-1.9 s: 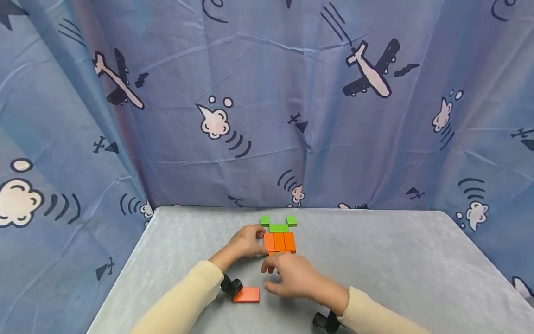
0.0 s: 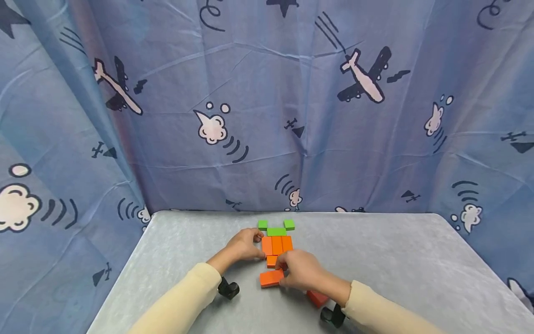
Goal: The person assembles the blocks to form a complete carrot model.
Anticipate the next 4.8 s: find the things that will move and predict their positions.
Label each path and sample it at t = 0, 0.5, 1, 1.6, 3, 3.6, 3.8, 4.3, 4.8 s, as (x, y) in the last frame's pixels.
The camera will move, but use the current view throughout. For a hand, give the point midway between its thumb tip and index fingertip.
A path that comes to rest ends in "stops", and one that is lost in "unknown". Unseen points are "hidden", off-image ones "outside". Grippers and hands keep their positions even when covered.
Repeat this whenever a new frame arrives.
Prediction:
orange triangular block: (317, 298) (317, 298) (317, 298) (317, 298) (317, 295) (312, 292) (303, 289) (281, 282) (277, 280)
right hand: (288, 278) (296, 273) (297, 273) (299, 272) (322, 296) (318, 295) (308, 291) (288, 282) (284, 281)

